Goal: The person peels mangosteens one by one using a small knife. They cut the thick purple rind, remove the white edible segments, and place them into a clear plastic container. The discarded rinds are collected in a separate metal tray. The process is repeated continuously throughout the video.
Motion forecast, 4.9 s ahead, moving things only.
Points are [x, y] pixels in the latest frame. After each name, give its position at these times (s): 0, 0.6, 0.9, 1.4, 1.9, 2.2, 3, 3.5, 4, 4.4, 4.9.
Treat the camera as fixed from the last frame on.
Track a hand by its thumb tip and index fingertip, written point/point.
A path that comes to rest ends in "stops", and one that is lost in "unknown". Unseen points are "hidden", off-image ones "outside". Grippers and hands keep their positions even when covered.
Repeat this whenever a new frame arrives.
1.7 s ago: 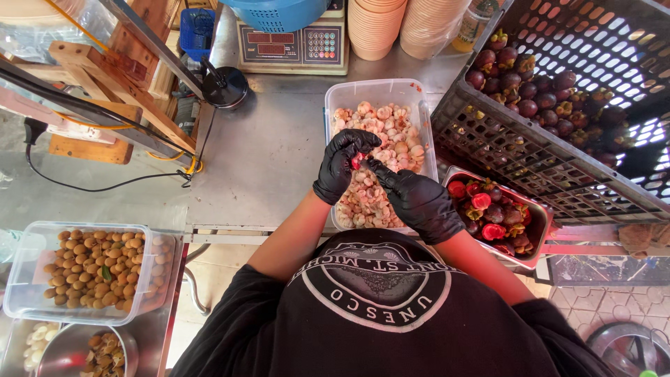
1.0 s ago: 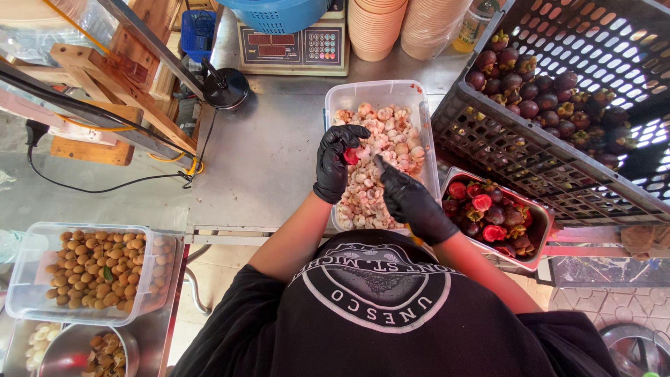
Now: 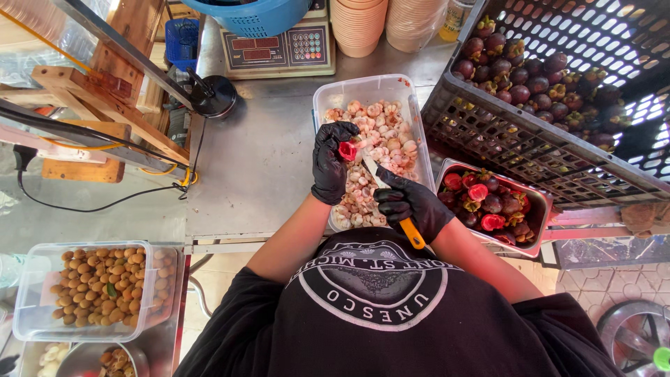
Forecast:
small knife with orange handle: [389, 197] [399, 193] [512, 189] [566, 235] [625, 258] [645, 274] [607, 188] [553, 193] [536, 190] [505, 168] [540, 210]
cut mangosteen with red rind: [347, 151] [355, 146] [426, 148] hidden hidden hidden hidden hidden hidden hidden hidden
purple mangosteen: hidden hidden hidden hidden hidden hidden [646, 153] [568, 167] [543, 169] [509, 159] [488, 166]
left hand: [332, 140]/[343, 136] [345, 132]/[354, 130] [424, 131]/[432, 133] [462, 227]/[474, 174] [564, 112]/[561, 103] [583, 142]/[597, 127] [642, 126]/[663, 136] [587, 195]/[575, 151] [567, 181]/[563, 160] [526, 169]/[530, 151] [500, 165]/[513, 164]
right hand: [386, 175]/[373, 170] [401, 169]/[388, 158] [534, 179]/[508, 207] [551, 237]/[566, 227] [619, 276]/[624, 245] [632, 282]/[646, 264] [619, 211]/[616, 185] [556, 205]/[559, 180] [538, 197]/[553, 171] [512, 180]/[521, 161] [560, 198]/[535, 204]

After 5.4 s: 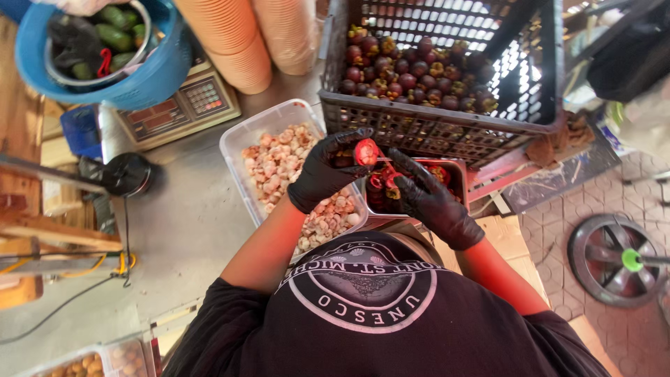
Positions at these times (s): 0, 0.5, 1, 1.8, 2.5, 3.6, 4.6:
small knife with orange handle: [395, 164] [340, 182] [319, 184] [349, 183] [354, 179] [464, 184] [446, 200]
purple mangosteen: [365, 153] [304, 174] [289, 177] [292, 179] [325, 162] hidden hidden
left hand: [368, 170]/[367, 134] [314, 188]/[306, 155] [301, 190]/[294, 159] [304, 188]/[294, 163] [315, 155]/[331, 140] [371, 152]/[365, 153] [405, 185]/[411, 181]
right hand: [402, 185]/[393, 164] [362, 200]/[352, 183] [333, 199]/[316, 183] [342, 172]/[334, 164] [376, 204]/[364, 180] [467, 203]/[465, 182] [457, 214]/[447, 197]

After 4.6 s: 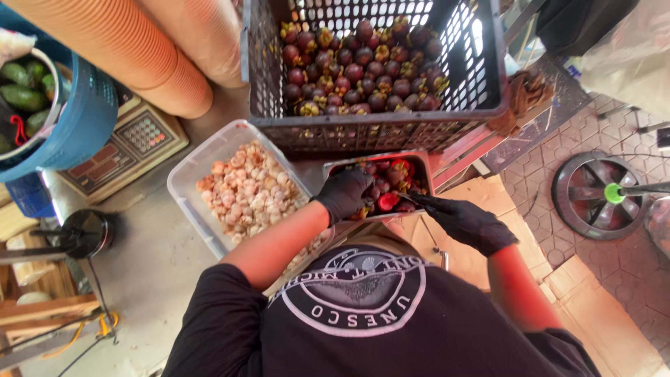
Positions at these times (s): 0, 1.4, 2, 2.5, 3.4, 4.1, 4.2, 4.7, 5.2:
small knife with orange handle: [417, 200] [508, 136] [313, 200] [269, 228] [257, 213] [372, 174] [390, 184] [294, 218] [280, 220]
purple mangosteen: hidden outside [278, 174] [240, 225] [237, 226] [251, 217] [255, 215] [259, 223] [260, 226]
left hand: [373, 194]/[378, 188] [439, 11]/outside [294, 195]/[262, 153] [269, 244]/[220, 203] [253, 230]/[240, 201] [228, 215]/[248, 183] [238, 216]/[252, 183] [242, 221]/[259, 192] [247, 226]/[264, 195]
right hand: [431, 213]/[418, 196] [514, 133]/[491, 101] [311, 203]/[294, 166] [275, 238]/[258, 201] [278, 223]/[262, 194] [378, 187]/[378, 165] [393, 187]/[398, 160] [328, 232]/[295, 218] [313, 232]/[284, 219]

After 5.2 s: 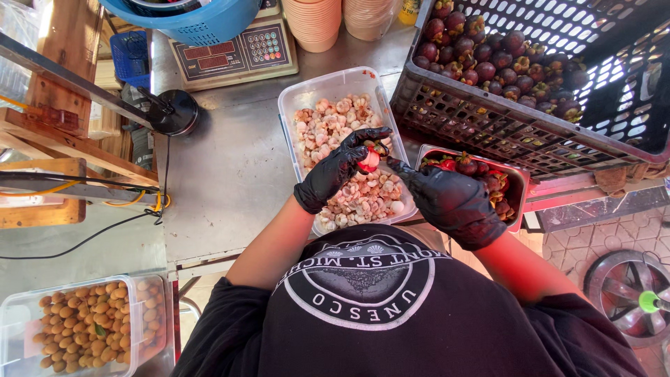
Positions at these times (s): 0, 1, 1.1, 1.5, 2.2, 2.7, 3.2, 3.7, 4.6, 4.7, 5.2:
small knife with orange handle: [392, 162] [396, 181] [397, 183] [390, 191] [530, 203] [578, 203] [624, 194] [509, 169] [387, 170] [389, 167] [391, 163]
purple mangosteen: [368, 159] [349, 160] [347, 159] [336, 158] hidden hidden hidden hidden hidden hidden hidden
purple mangosteen: hidden hidden hidden hidden hidden hidden hidden [444, 97] [371, 153] [375, 150] [378, 148]
left hand: [362, 152]/[385, 133] [338, 151]/[352, 139] [338, 152]/[350, 138] [332, 151]/[339, 135] [455, 182]/[479, 139] [512, 97]/[530, 97] [457, 23]/[455, 12] [437, 57]/[462, 81] [400, 157]/[382, 133] [403, 156]/[386, 132] [397, 147]/[389, 129]
right hand: [416, 187]/[397, 163] [390, 164]/[389, 175] [388, 165]/[383, 170] [378, 168]/[367, 165] [543, 191]/[536, 172] [590, 196]/[566, 188] [634, 192]/[616, 168] [515, 166]/[504, 123] [394, 176]/[390, 146] [397, 176]/[397, 146] [394, 168]/[398, 141]

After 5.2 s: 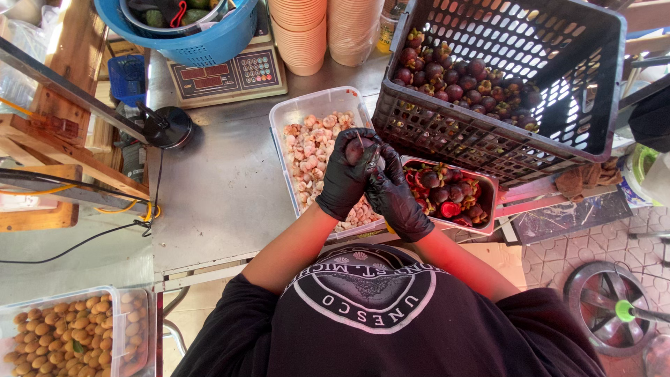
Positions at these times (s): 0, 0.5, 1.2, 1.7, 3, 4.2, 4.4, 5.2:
small knife with orange handle: [372, 168] [398, 172] [463, 196] [369, 170] [364, 185] [343, 168] [348, 164] [360, 165]
purple mangosteen: [359, 152] [363, 154] [360, 152] [345, 151] [318, 153] [326, 157] [322, 153] [310, 146]
left hand: [376, 151]/[369, 136] [367, 148]/[375, 140] [347, 134]/[368, 134] [334, 137]/[350, 131] [305, 149]/[314, 136] [314, 151]/[326, 139] [309, 148]/[318, 134] [330, 148]/[312, 135]
right hand: [374, 171]/[377, 148] [398, 162]/[383, 150] [459, 195]/[476, 170] [386, 194]/[375, 177] [356, 164]/[346, 151] [352, 184]/[338, 168] [355, 178]/[344, 172] [372, 187]/[365, 166]

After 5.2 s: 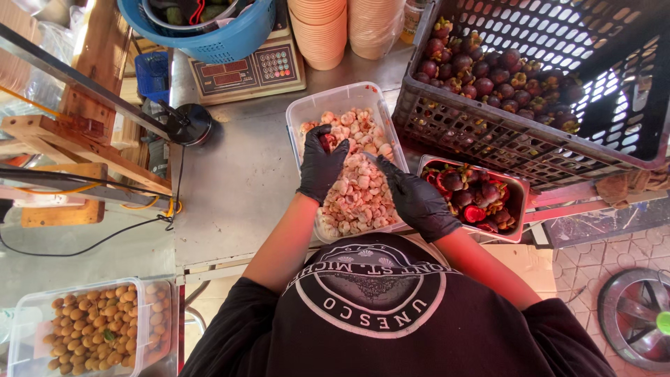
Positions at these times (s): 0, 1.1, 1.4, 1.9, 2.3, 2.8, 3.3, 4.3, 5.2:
small knife with orange handle: [379, 162] [541, 205] [533, 216] [531, 220] [547, 244] [522, 200] [413, 159] [392, 183] [404, 182]
metal tray for rinds: [472, 198] [472, 198] [477, 196] [472, 206] [480, 207] [425, 190] [340, 209] outside [232, 332]
left hand: [347, 143]/[329, 130] [455, 240]/[475, 197] [445, 175]/[445, 145] [423, 183]/[412, 183] [433, 168]/[423, 167] [354, 163]/[359, 156] [298, 258]/[293, 226] outside [216, 321]/[195, 310]
right hand: [391, 185]/[383, 163] [525, 214]/[542, 199] [512, 217]/[534, 211] [517, 218]/[517, 209] [532, 233]/[534, 221] [502, 205]/[498, 197] [396, 165]/[390, 159] [383, 189]/[369, 184] [414, 194]/[398, 183]

